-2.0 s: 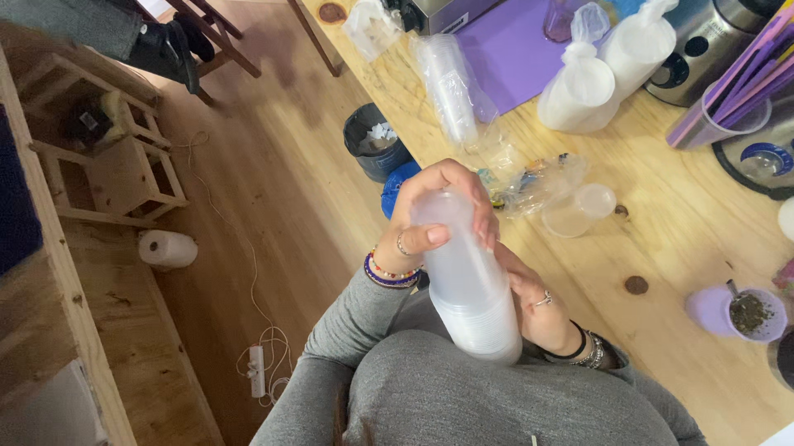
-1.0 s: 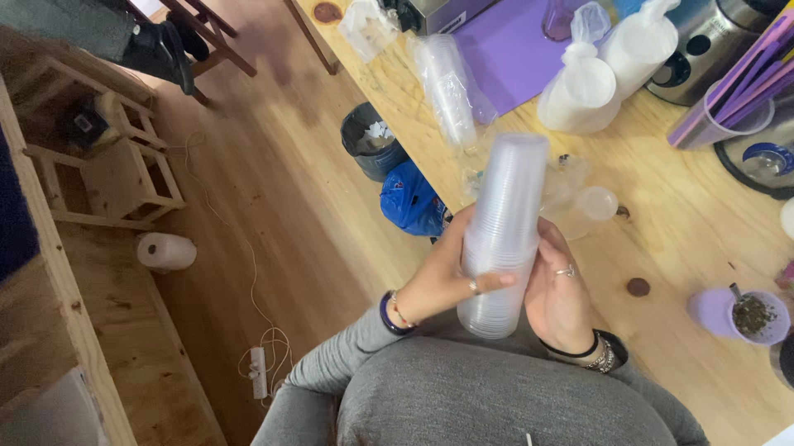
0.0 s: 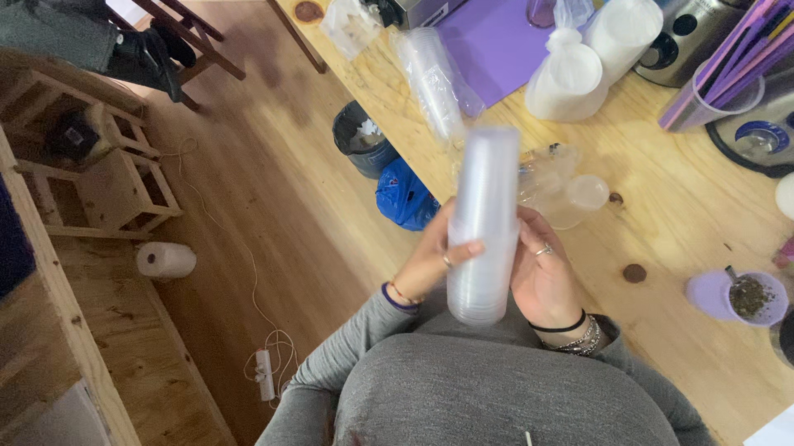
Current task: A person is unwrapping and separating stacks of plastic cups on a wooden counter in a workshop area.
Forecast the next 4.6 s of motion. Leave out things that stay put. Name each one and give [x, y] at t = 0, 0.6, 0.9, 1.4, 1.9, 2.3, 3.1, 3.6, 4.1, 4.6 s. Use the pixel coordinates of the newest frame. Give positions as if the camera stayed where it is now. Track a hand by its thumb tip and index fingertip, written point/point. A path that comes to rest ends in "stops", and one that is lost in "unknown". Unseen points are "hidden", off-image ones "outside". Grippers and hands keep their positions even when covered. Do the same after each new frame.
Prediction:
tall stack of clear plastic cups: [484, 227] [517, 242] [524, 246] [537, 255] [533, 245] [528, 252] [519, 243] [523, 253] [529, 256] [471, 235]
clear plastic cup: hidden hidden hidden hidden hidden hidden hidden hidden [675, 169] [596, 193]
left hand: [485, 248]/[480, 208] [528, 278]/[508, 207] [527, 278]/[520, 236] [527, 286]/[535, 253] [525, 274]/[527, 241] [526, 283]/[525, 250] [528, 281]/[500, 242] [529, 281]/[522, 246] [512, 283]/[553, 238] [476, 244]/[485, 208]
right hand: [520, 229]/[511, 216] [493, 238]/[519, 184] [519, 218]/[542, 185] [575, 234]/[591, 165] [559, 210]/[582, 156] [557, 214]/[573, 151] [500, 229]/[548, 176] [546, 236]/[553, 148] [737, 194]/[714, 91] [567, 200]/[623, 159]

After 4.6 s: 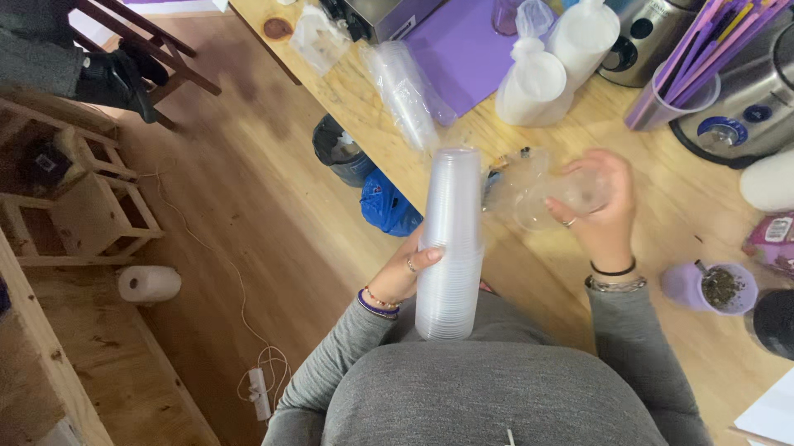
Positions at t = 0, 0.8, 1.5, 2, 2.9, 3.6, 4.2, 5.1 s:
tall stack of clear plastic cups: [450, 244] [475, 201] [510, 244] [466, 236] [493, 241] [516, 268] [525, 274] [471, 248]
clear plastic cup: [568, 196] [554, 216] [549, 220] [546, 222] hidden hidden hidden hidden
clear plastic cup: hidden hidden [670, 141] [583, 212] [560, 219] hidden hidden hidden
left hand: [455, 253]/[463, 216] [480, 187]/[483, 176] [511, 273]/[514, 232] [472, 238]/[477, 195] [494, 280]/[490, 221] [510, 303]/[512, 256] [498, 295]/[521, 270] [466, 269]/[484, 233]
right hand: [542, 204]/[591, 161] [522, 237]/[582, 187] [679, 193]/[657, 116] [550, 232]/[610, 200] [579, 247]/[636, 232] [523, 285]/[536, 226] [567, 298]/[560, 241] [530, 233]/[574, 197]

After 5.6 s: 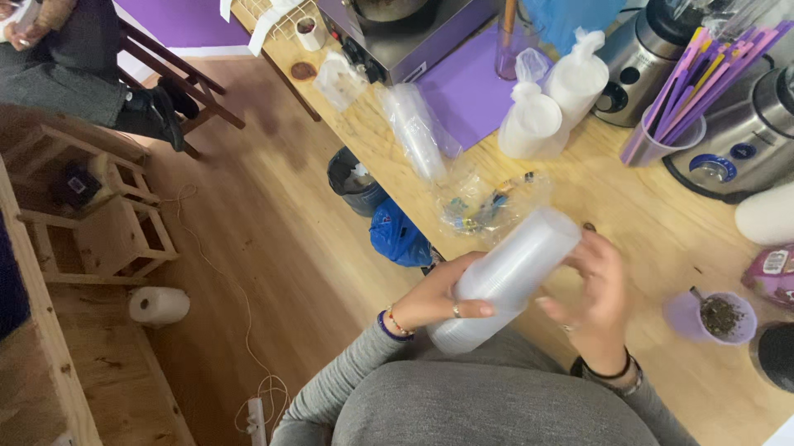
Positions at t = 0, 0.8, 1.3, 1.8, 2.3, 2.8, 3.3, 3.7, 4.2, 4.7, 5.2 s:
tall stack of clear plastic cups: [504, 281] [523, 294] [517, 300] [518, 293] [524, 299] [525, 300] [533, 305] [533, 307] [528, 306] [526, 286] [530, 288]
left hand: [495, 314]/[501, 267] [512, 338]/[506, 284] [501, 329]/[514, 288] [515, 321]/[517, 278] [507, 321]/[524, 293] [515, 337]/[522, 291] [526, 341]/[525, 290] [528, 349]/[513, 299] [522, 335]/[514, 296] [540, 319]/[529, 256] [544, 327]/[539, 272]
right hand: [538, 305]/[589, 238] [508, 291]/[538, 257] [543, 314]/[545, 255] [531, 267]/[550, 241] [546, 295]/[557, 249] [564, 270]/[575, 250] [577, 271]/[585, 250] [580, 270]/[585, 250] [594, 263]/[603, 226] [571, 248]/[571, 223] [591, 244]/[584, 203]

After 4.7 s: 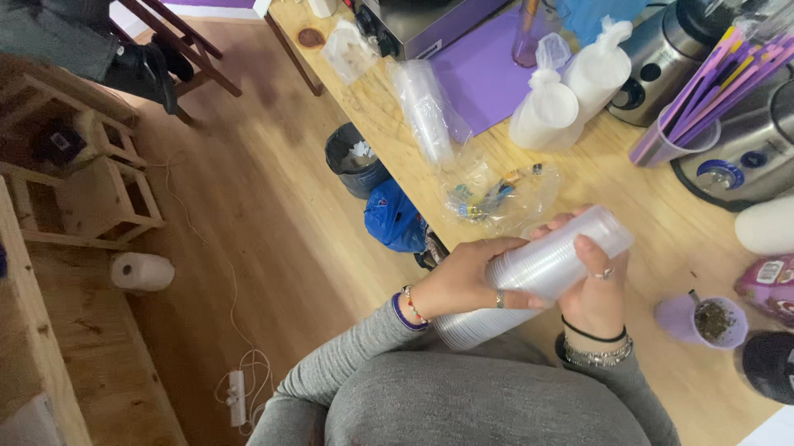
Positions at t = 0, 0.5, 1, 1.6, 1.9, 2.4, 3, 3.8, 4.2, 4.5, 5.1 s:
tall stack of clear plastic cups: [531, 280] [533, 282] [529, 281] [531, 285] [521, 285] [485, 264] [521, 275] [507, 276] [494, 266] [514, 273] [524, 288]
clear plastic cup: hidden hidden hidden hidden [680, 221] [555, 238] hidden hidden hidden hidden hidden
clear plastic cup: hidden hidden hidden hidden hidden hidden hidden [658, 198] [565, 239] stops
left hand: [546, 314]/[535, 250] [548, 321]/[543, 266] [537, 316]/[529, 268] [531, 318]/[532, 273] [522, 321]/[533, 271] [501, 287]/[499, 247] [526, 314]/[517, 268] [506, 305]/[517, 269] [506, 286]/[506, 256] [514, 299]/[513, 269] [518, 325]/[512, 279]
right hand: [581, 245]/[580, 219] [599, 242]/[595, 201] [561, 246]/[566, 211] [568, 248]/[572, 224] [718, 222]/[726, 182] [533, 240]/[561, 218] [516, 274]/[544, 224] [698, 198]/[722, 152] [541, 242]/[579, 214] [551, 260]/[629, 221] [550, 269]/[559, 230]

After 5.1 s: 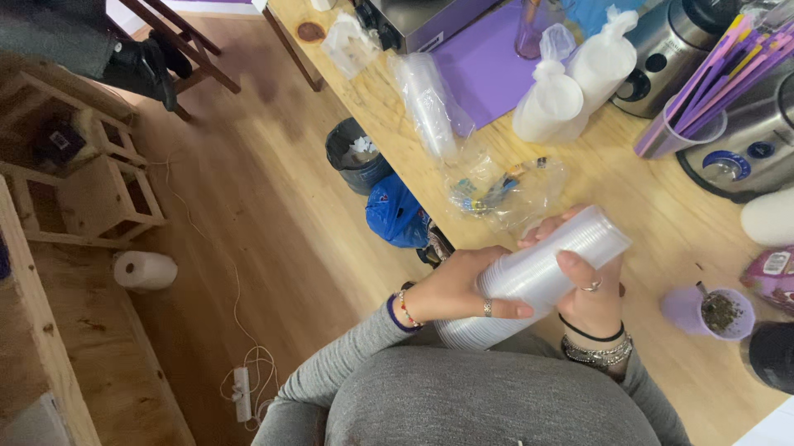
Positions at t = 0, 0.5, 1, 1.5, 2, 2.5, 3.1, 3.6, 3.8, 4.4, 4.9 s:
tall stack of clear plastic cups: [533, 280] [499, 271] [505, 269] [505, 263] [438, 248] [425, 282] [417, 301] [436, 311] [446, 315] [461, 304] [471, 305]
clear plastic cup: hidden [693, 215] [567, 245] [560, 235] stops
lilac mate cup with metal straw: [707, 311] [707, 311] [707, 311] [723, 312] [678, 285] [649, 290] [619, 296] [644, 321] [665, 351] [742, 441] outside
left hand: [529, 317]/[520, 270] [497, 293]/[506, 257] [502, 286]/[511, 252] [490, 288]/[501, 255] [413, 242]/[462, 245] [404, 268]/[456, 269] [393, 293]/[448, 289] [417, 314]/[462, 307] [431, 318]/[462, 315] [433, 293]/[485, 295] [442, 301]/[491, 298]
right hand: [560, 260]/[569, 220] [673, 226]/[697, 199] [538, 271]/[593, 234] [662, 319]/[732, 323] [639, 287]/[702, 283] unknown

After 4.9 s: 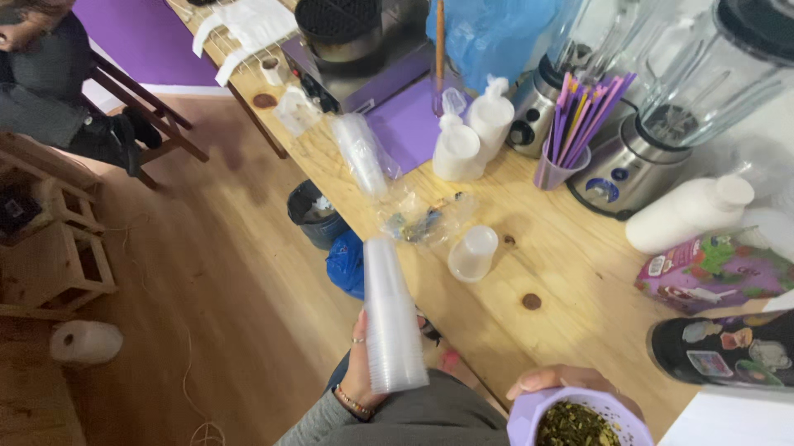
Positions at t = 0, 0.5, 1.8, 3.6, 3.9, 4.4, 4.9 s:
tall stack of clear plastic cups: [392, 317] [406, 321] [410, 268] [401, 276] [420, 282] [431, 279] [435, 273]
lilac mate cup with metal straw: [574, 421] outside [598, 300] stops
purple yerba mate bag: [716, 273] [716, 273] [716, 273] [729, 381] [666, 412] [650, 426] [659, 417]
left hand: [363, 314]/[412, 311] [380, 317]/[426, 324] [397, 275]/[418, 251] [383, 293]/[402, 258] [396, 299]/[422, 263] [410, 295]/[432, 260] [416, 289]/[438, 255]
right hand: [572, 423]/[532, 388] outside/[584, 426] [576, 323]/[615, 300] outside outside/[731, 444] [595, 441]/[636, 422] [627, 435]/[680, 430]

